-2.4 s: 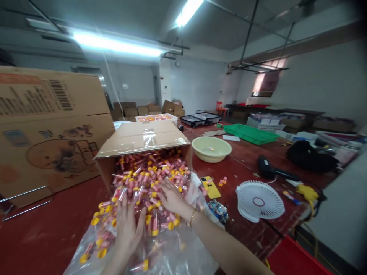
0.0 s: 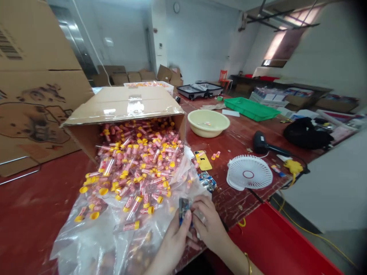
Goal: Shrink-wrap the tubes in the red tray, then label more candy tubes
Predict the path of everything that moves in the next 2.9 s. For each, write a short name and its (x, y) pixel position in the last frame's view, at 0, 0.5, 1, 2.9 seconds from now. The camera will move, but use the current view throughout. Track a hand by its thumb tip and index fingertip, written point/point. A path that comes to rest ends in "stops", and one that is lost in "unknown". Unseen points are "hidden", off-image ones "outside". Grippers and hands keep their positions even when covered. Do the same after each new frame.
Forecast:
stack of blue label sleeves: (185, 212) (189, 221) (193, 231) (152, 207)
right hand: (192, 215)/(188, 216) (222, 201)/(218, 204) (205, 226)/(196, 211) (168, 219)/(169, 195)

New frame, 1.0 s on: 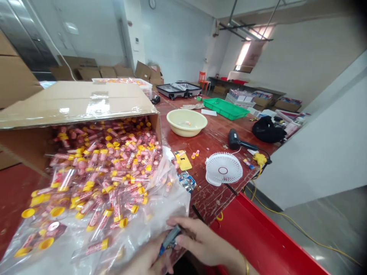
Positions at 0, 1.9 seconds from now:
stack of blue label sleeves: (170, 240) (119, 223)
left hand: (165, 250)/(173, 233) (132, 226)/(140, 223)
right hand: (181, 232)/(172, 218) (138, 235)/(137, 208)

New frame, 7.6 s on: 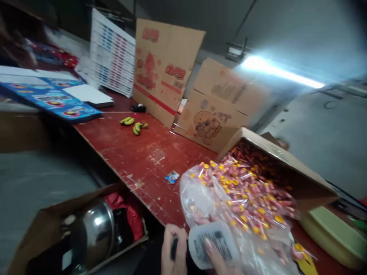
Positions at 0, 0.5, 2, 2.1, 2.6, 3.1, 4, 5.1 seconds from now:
stack of blue label sleeves: (174, 247) (143, 226) (140, 233) (138, 228) (131, 225) (132, 220) (133, 230) (125, 225)
small white squeeze bottle: (212, 244) (175, 204) (163, 204) (165, 203) (153, 195) (159, 196) (152, 201) (164, 186)
black bottle cap: hidden (156, 214) (148, 219) (150, 216) (138, 213) (143, 209) (139, 221) (136, 217)
left hand: (176, 226)/(176, 237) (155, 217)/(158, 217) (143, 208)/(152, 222) (146, 210)/(151, 213) (135, 209)/(138, 219) (139, 205)/(145, 205) (142, 213)/(138, 229) (134, 214)/(136, 219)
right hand: (197, 233)/(203, 212) (172, 199)/(177, 191) (159, 197)/(164, 192) (162, 196)/(166, 191) (147, 190)/(152, 185) (155, 189)/(159, 185) (147, 201)/(149, 192) (161, 180)/(164, 178)

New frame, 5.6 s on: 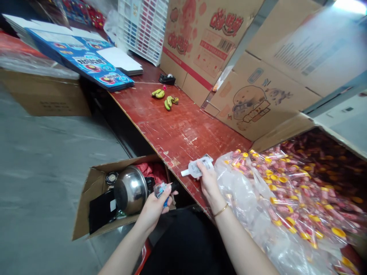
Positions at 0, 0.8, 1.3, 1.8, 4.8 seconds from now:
stack of blue label sleeves: (162, 194) (160, 192) (176, 210) outside outside
small white squeeze bottle: (200, 167) (199, 173) (225, 198) outside outside
black bottle cap: (174, 187) (173, 186) (192, 208) outside outside
left hand: (173, 186)/(172, 190) (170, 185)/(171, 186) (190, 205)/(188, 215) outside outside
right hand: (198, 161)/(197, 162) (190, 174)/(192, 170) (228, 186)/(223, 192) outside outside

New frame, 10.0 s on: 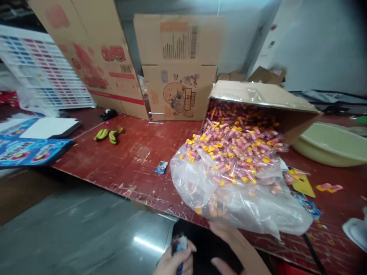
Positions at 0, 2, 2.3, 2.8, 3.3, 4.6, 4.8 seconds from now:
stack of blue label sleeves: (180, 251) hidden hidden hidden hidden (259, 174) (258, 174)
left hand: (192, 245)/(196, 251) (155, 213)/(151, 197) (152, 210)/(147, 195) (148, 189)/(148, 204) (173, 174)/(169, 178) (229, 160)/(223, 160) (229, 162)/(221, 161)

